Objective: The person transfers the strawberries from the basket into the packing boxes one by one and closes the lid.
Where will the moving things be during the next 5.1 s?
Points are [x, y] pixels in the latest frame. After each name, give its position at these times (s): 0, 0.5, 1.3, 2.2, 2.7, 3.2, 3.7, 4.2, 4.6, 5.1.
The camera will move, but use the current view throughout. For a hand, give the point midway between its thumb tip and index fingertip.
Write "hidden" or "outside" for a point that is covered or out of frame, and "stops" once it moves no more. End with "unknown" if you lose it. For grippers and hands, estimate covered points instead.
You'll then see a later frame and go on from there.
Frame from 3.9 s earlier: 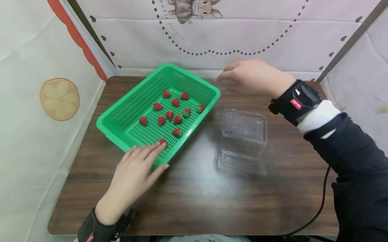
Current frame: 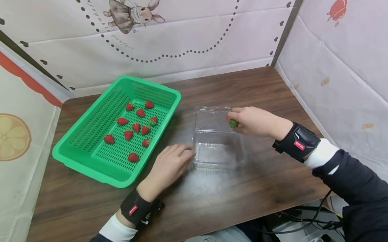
red strawberry: [233, 123] [234, 137] [207, 159] [205, 162] stops
left hand: [185, 156] [187, 160] [187, 160] [186, 159] [166, 164] [121, 181] [116, 186] stops
right hand: [224, 128] [224, 141] [198, 159] [196, 162] [199, 149] [176, 116] [128, 131] [122, 141] [125, 146] [134, 149]

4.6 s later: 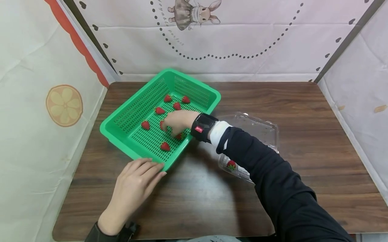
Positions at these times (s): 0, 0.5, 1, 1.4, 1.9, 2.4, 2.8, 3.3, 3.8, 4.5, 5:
red strawberry: [179, 136] [178, 132] [177, 127] [176, 122] [200, 96] [243, 101] [251, 128] [242, 151] [239, 157] [239, 160] [242, 165]
left hand: [157, 169] [158, 170] [158, 170] [158, 169] [164, 165] [200, 159] [213, 164] [216, 167] [217, 168] [217, 169] [207, 166]
right hand: [162, 135] [169, 140] [170, 136] [168, 126] [190, 103] [231, 106] [239, 131] [230, 154] [230, 158] [228, 159] [228, 155]

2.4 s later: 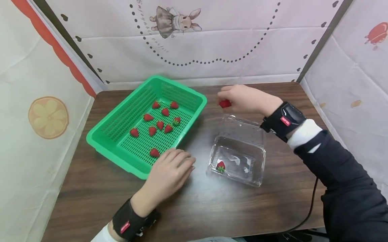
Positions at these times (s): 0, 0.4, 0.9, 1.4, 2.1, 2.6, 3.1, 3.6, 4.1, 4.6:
red strawberry: [225, 104] [235, 128] [229, 152] [225, 158] [225, 160] [228, 163] stops
left hand: [186, 162] [200, 166] [204, 169] [205, 170] [204, 171] [195, 168] [166, 163] [154, 171] [155, 174] [154, 175]
right hand: [214, 108] [224, 133] [218, 156] [218, 160] [217, 161] [215, 156] [201, 136] [159, 139] [147, 153] [144, 161]

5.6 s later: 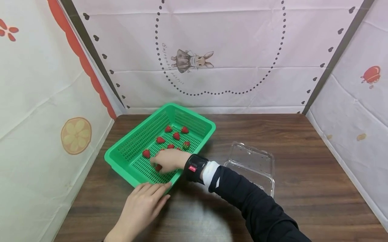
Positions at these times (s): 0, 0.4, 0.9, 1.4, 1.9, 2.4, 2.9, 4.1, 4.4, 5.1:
red strawberry: [158, 167] [171, 147] [204, 128] [238, 134] [244, 161] [238, 179] stops
left hand: [164, 188] [165, 187] [177, 179] [196, 177] [209, 185] [215, 192] [214, 193] [203, 187] [194, 182] [176, 182]
right hand: [151, 169] [163, 150] [193, 132] [226, 137] [234, 163] [227, 179] [227, 178] [231, 178] [234, 175] [199, 140]

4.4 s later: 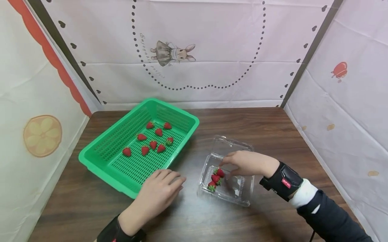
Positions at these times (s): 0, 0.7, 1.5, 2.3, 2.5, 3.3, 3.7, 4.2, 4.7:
red strawberry: [170, 141] [170, 141] [170, 141] [165, 143] [165, 143] [169, 131] [184, 119] [209, 125] [219, 157]
left hand: [176, 181] [157, 182] [148, 186] [150, 185] [150, 185] [156, 182] [175, 183] [190, 189] [195, 188]
right hand: [217, 170] [181, 137] [161, 134] [160, 147] [160, 145] [161, 137] [172, 126] [195, 133] [206, 161]

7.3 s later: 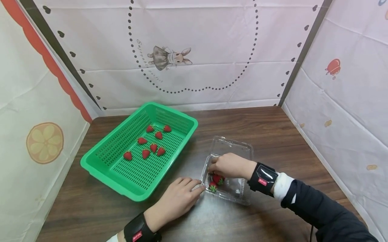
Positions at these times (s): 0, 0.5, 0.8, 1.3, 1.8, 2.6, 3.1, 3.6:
left hand: [195, 190] [187, 186] [174, 180] [156, 179] [155, 181] stops
right hand: [205, 173] [208, 165] [203, 153] [185, 137] [162, 141] [151, 153] stops

